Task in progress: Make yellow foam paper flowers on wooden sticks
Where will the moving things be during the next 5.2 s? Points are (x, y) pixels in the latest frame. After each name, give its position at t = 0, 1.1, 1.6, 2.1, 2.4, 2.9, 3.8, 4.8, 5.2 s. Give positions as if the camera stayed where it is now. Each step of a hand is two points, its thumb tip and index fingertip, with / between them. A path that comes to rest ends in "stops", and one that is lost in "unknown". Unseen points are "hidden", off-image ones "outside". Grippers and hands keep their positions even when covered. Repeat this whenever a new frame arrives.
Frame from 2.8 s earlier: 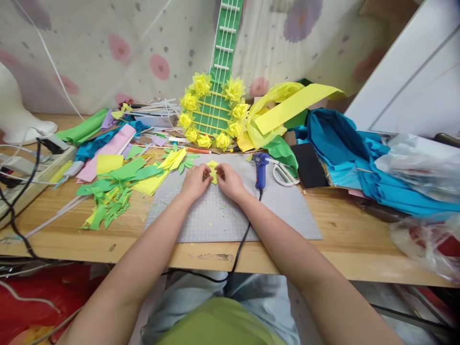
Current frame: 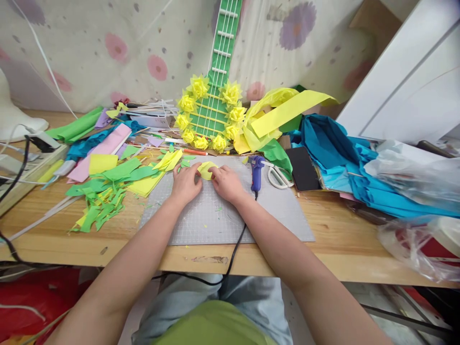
left hand: (199, 179)/(202, 166) (200, 177)/(200, 165) (201, 175)/(199, 165) (200, 177)/(201, 168) (201, 177)/(204, 177) (208, 178)/(203, 177) (200, 177)/(196, 174) (211, 171)/(213, 168) (207, 161)/(208, 158)
right hand: (215, 180)/(208, 174) (219, 178)/(215, 171) (217, 176)/(216, 168) (218, 177)/(216, 170) (218, 177)/(216, 173) (214, 177)/(215, 175) (220, 177)/(222, 170) (229, 177)/(226, 167) (229, 173)/(226, 164)

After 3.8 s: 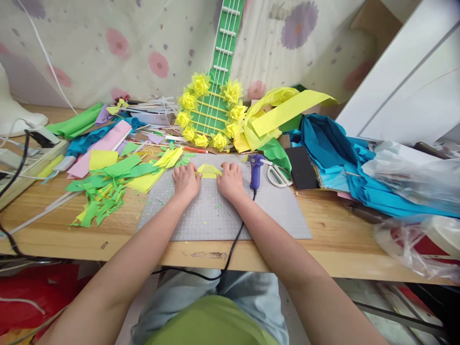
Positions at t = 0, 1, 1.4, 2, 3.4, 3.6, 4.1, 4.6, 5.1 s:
folded yellow foam paper: (208, 172) (209, 174) (211, 161) (206, 171) (209, 173) stops
left hand: (200, 175)/(196, 171) (210, 169)/(213, 166) (207, 159)/(208, 156) (198, 175)/(201, 167) (202, 175)/(201, 166) (202, 175)/(203, 171) (203, 175)/(207, 177) (205, 175)/(206, 176) (197, 176)/(196, 165)
right hand: (220, 175)/(222, 168) (229, 175)/(226, 165) (228, 171)/(226, 162) (220, 174)/(212, 170) (219, 176)/(218, 167) (219, 175)/(217, 170) (218, 174)/(216, 173) (217, 175)/(216, 167) (221, 176)/(222, 165)

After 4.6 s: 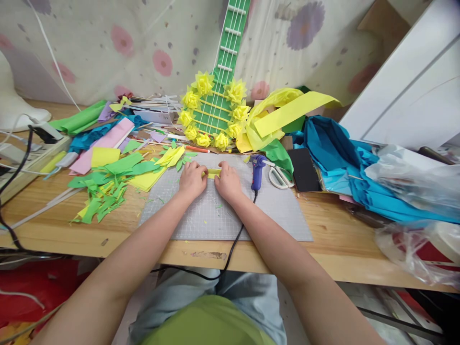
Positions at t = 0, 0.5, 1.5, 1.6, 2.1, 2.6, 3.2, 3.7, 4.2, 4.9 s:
left hand: (206, 174)/(208, 175) (198, 176)/(197, 165) (206, 173)/(205, 168) (207, 175)/(205, 169) (209, 181)/(210, 180) (211, 178)/(211, 177) (212, 179)/(209, 173) (218, 172)/(217, 176) (219, 177)/(217, 181) (217, 183)/(215, 183)
right hand: (219, 175)/(218, 167) (222, 176)/(223, 165) (218, 175)/(216, 171) (219, 175)/(217, 172) (223, 178)/(217, 177) (218, 178)/(215, 176) (217, 175)/(214, 171) (218, 168)/(223, 160) stops

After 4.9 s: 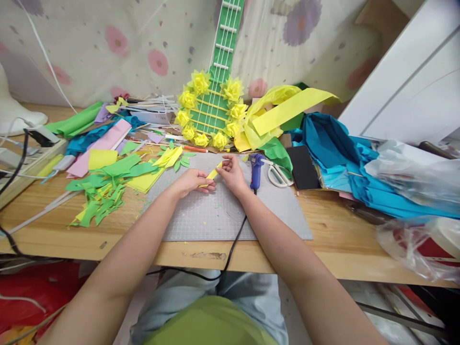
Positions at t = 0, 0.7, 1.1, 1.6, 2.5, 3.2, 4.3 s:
left hand: (216, 183)/(214, 183) (220, 175)/(218, 175) (221, 173)/(218, 174) (218, 176)/(216, 178) (217, 178)/(210, 181) (223, 175)/(216, 178) (223, 184)/(217, 185)

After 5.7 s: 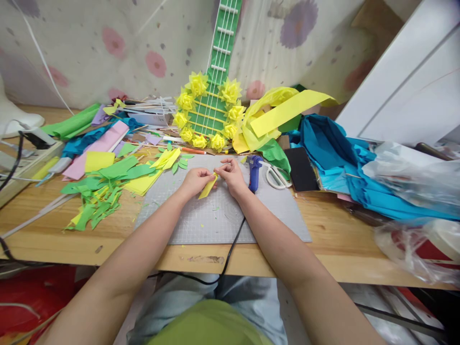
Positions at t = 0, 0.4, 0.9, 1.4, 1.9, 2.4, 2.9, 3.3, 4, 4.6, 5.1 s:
folded yellow foam paper: (208, 187) (209, 172) (213, 168) (213, 167) (215, 168) (214, 168) (205, 177) (208, 172) (209, 172) (215, 167) (219, 168)
small yellow foam petal: hidden hidden hidden (176, 153) (177, 153) (190, 149) (209, 166) (210, 165) (212, 165) hidden hidden
left hand: (219, 176)/(213, 179) (217, 172)/(211, 176) (216, 172)/(213, 175) (178, 157)/(174, 156) (176, 156)/(172, 156) (191, 154)/(189, 151) (207, 168)/(213, 170) (214, 174)/(217, 170) (214, 177)/(217, 178) (217, 175)/(217, 180) (215, 175)/(215, 184)
right hand: (215, 168)/(223, 163) (216, 166)/(224, 160) (214, 168)/(222, 161) (217, 165)/(226, 161) (220, 166)/(227, 161) (218, 166)/(225, 160) (209, 172)/(214, 166) (209, 171)/(216, 164) (213, 167)/(220, 162) (214, 164)/(222, 172) (221, 158)/(223, 165)

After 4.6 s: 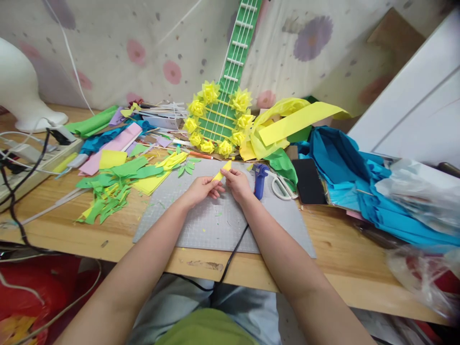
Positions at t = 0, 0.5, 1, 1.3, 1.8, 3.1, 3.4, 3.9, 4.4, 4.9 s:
folded yellow foam paper: (221, 172) (225, 173) (221, 165) (222, 165) (222, 167) (217, 173) (217, 176) (214, 176) (214, 178) (211, 180)
left hand: (223, 181)/(222, 185) (221, 180)/(220, 189) (215, 174)/(217, 182) (218, 173)/(218, 184) (169, 161)/(167, 156) (209, 171)/(210, 170) (205, 173)/(204, 171) (208, 174)/(208, 168) (212, 177)/(209, 174) (209, 176)/(209, 173)
right hand: (221, 169)/(228, 177) (228, 164)/(229, 171) (222, 169)/(224, 168) (223, 170)/(229, 168) (225, 169)/(230, 166) (219, 176)/(224, 171) (220, 179)/(224, 173) (216, 178)/(222, 172) (216, 178)/(221, 173) (210, 185)/(215, 174)

